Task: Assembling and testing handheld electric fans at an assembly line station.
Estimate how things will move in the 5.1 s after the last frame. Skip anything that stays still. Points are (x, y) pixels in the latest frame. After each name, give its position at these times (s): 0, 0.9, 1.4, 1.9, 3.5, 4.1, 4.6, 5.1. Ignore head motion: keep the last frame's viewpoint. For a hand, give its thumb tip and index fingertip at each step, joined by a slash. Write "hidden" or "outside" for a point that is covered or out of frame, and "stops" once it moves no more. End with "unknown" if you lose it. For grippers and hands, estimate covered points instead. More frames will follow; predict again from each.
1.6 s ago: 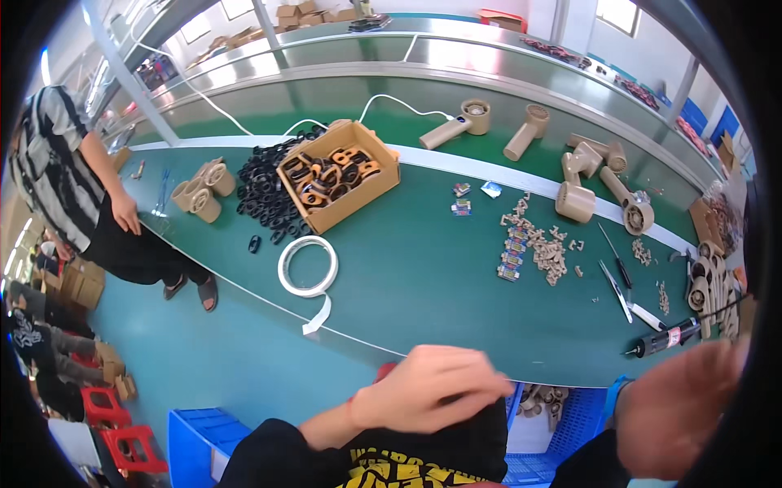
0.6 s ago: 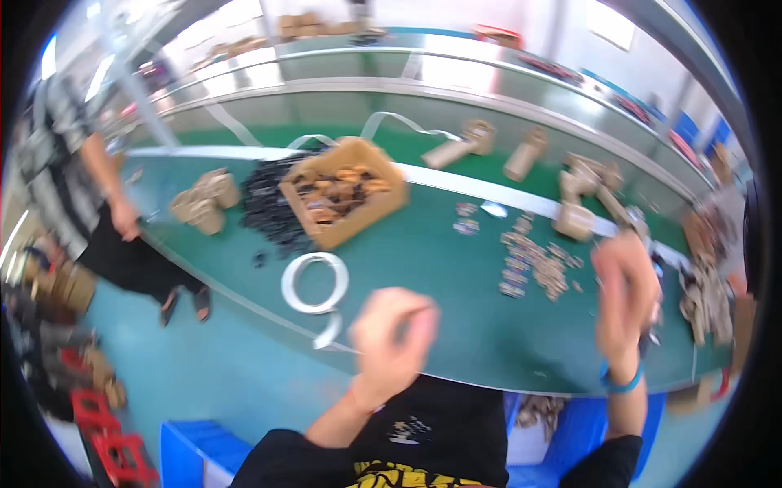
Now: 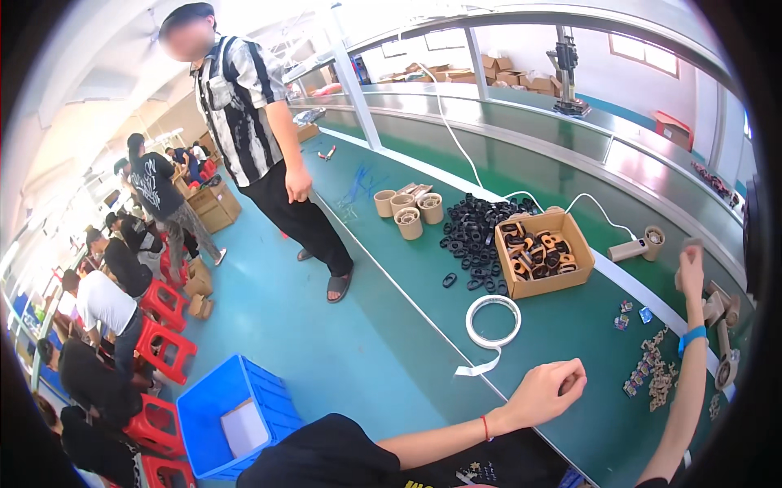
beige handheld fan with display: (692, 254) (645, 386) (640, 385) (637, 393) (645, 395) (643, 388) hidden hidden
left hand: (582, 380)/(576, 382) (667, 353)/(658, 355) (662, 363)/(654, 363) (661, 367)/(656, 366) (652, 345)/(646, 349) (662, 354)/(659, 358) (667, 336)/(669, 324) (669, 347)/(675, 338)
right hand: (684, 253)/(691, 246) (654, 384)/(631, 395) (651, 386)/(624, 395) (650, 392)/(623, 406) (632, 385)/(607, 391) (653, 381)/(605, 400) unknown

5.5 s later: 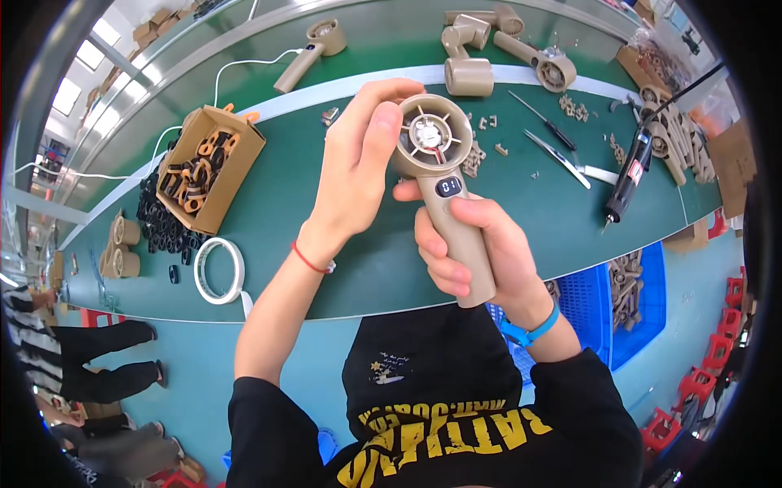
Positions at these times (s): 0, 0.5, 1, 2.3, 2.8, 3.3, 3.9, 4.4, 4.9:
beige handheld fan with display: (446, 183) (434, 212) (434, 213) (396, 248) (390, 246) (400, 247) (402, 246) (401, 247) (389, 256)
left hand: (389, 106)/(411, 91) (395, 136)/(429, 128) (398, 135)/(429, 134) (405, 276)/(403, 224) (404, 270)/(398, 217) (427, 297)/(405, 219) (429, 294)/(406, 212) (429, 283)/(405, 211) (414, 271)/(388, 207)
right hand: (465, 168)/(403, 191) (430, 231)/(396, 218) (428, 236)/(399, 213) (396, 274)/(386, 233) (393, 275)/(382, 237) (397, 276)/(382, 235) (398, 271)/(385, 237) (413, 262)/(389, 238) (406, 270)/(384, 239)

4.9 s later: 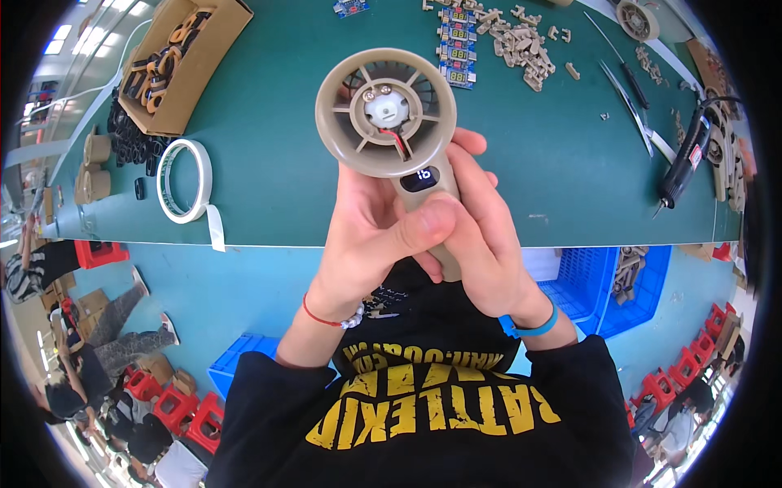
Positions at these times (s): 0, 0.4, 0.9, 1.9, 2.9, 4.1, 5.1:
beige handheld fan with display: (414, 172) (412, 168) (427, 159) (432, 157) (429, 156) (435, 162) (682, 432)
left hand: (454, 208)/(420, 101) (444, 200)/(418, 101) (456, 215)/(419, 86) (437, 194)/(420, 86) (432, 193)/(416, 91) (433, 198)/(417, 94) (450, 196)/(432, 81)
right hand: (438, 198)/(409, 145) (431, 199)/(406, 139) (443, 186)/(409, 138) (457, 184)/(405, 138) (452, 182)/(403, 136) (445, 188)/(401, 141) (688, 405)/(659, 377)

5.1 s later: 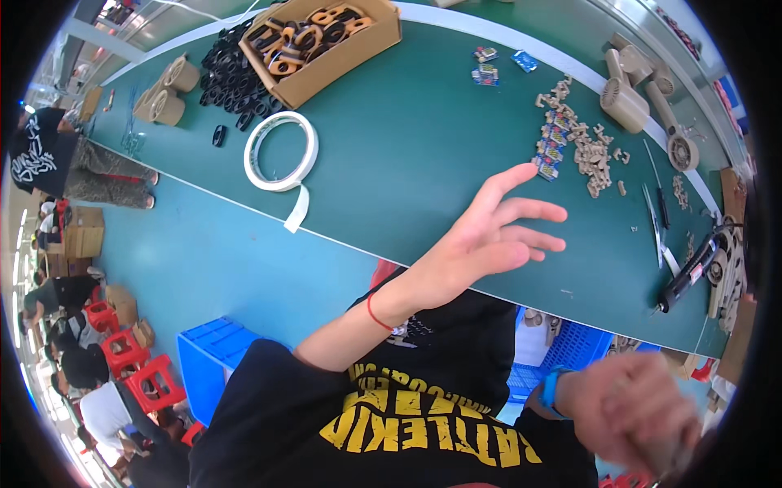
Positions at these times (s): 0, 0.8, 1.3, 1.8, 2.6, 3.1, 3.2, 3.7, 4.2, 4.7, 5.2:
beige handheld fan with display: (660, 454) (623, 233) (610, 236) (597, 231) (584, 229) (587, 236) (588, 236) (563, 253) (558, 280) (528, 259) (527, 267)
left hand: (530, 252)/(532, 164) (516, 241)/(518, 172) stops
right hand: (664, 432)/(642, 413) (621, 253)/(598, 211) (600, 248)/(585, 214) (592, 248)/(569, 211) (581, 246)/(560, 211) (586, 251)/(563, 214) (584, 250)/(560, 219) (572, 279)/(531, 223) (544, 320)/(542, 238) (525, 281)/(532, 236) (513, 284)/(524, 244)

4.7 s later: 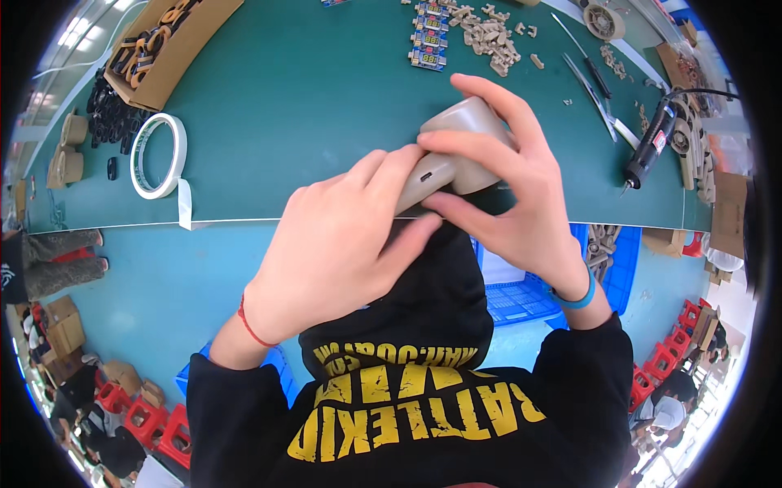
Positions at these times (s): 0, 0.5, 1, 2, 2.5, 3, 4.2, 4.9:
beige handheld fan with display: (440, 167) (444, 177) (453, 185) (447, 183) (447, 176) (446, 172) (424, 132) (439, 139)
left hand: (422, 226)/(418, 155) (436, 244)/(406, 171) (446, 254)/(409, 177) (436, 238)/(407, 176) (436, 236)/(409, 175) (439, 235)/(409, 174) (405, 162)/(429, 139) (440, 170)/(450, 149)
right hand: (451, 194)/(431, 137) (435, 201)/(425, 150) (424, 207)/(424, 154) (430, 199)/(420, 143) (434, 201)/(423, 142) (438, 198)/(422, 144) (530, 143)/(489, 79) (502, 149)/(482, 90)

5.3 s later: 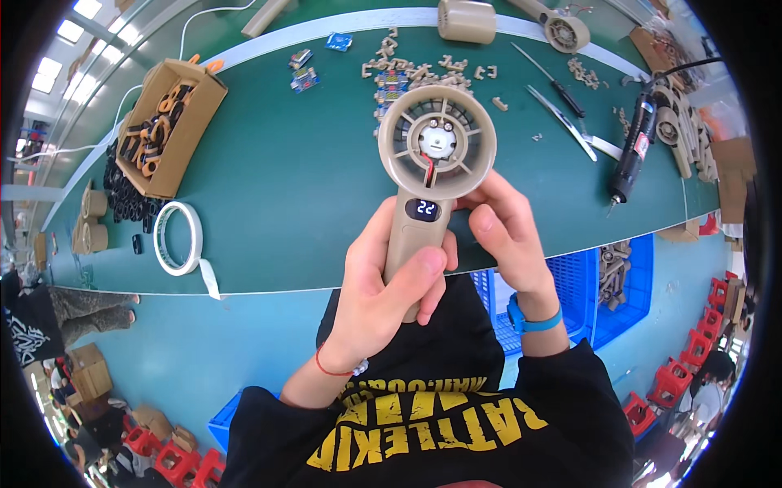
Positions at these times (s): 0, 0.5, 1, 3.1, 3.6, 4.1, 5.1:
beige handheld fan with display: (425, 201) (638, 189) (731, 253) hidden hidden hidden hidden
beige handheld fan with display: hidden outside outside outside outside (255, 156) (314, 165)
left hand: (436, 249)/(446, 208) (484, 258)/(490, 234) (461, 244)/(472, 235) outside outside outside (612, 466)/(588, 465)
right hand: (465, 215)/(440, 162) (667, 208)/(617, 152) (732, 264)/(736, 219) outside outside (335, 210)/(305, 158) (355, 142)/(311, 199)

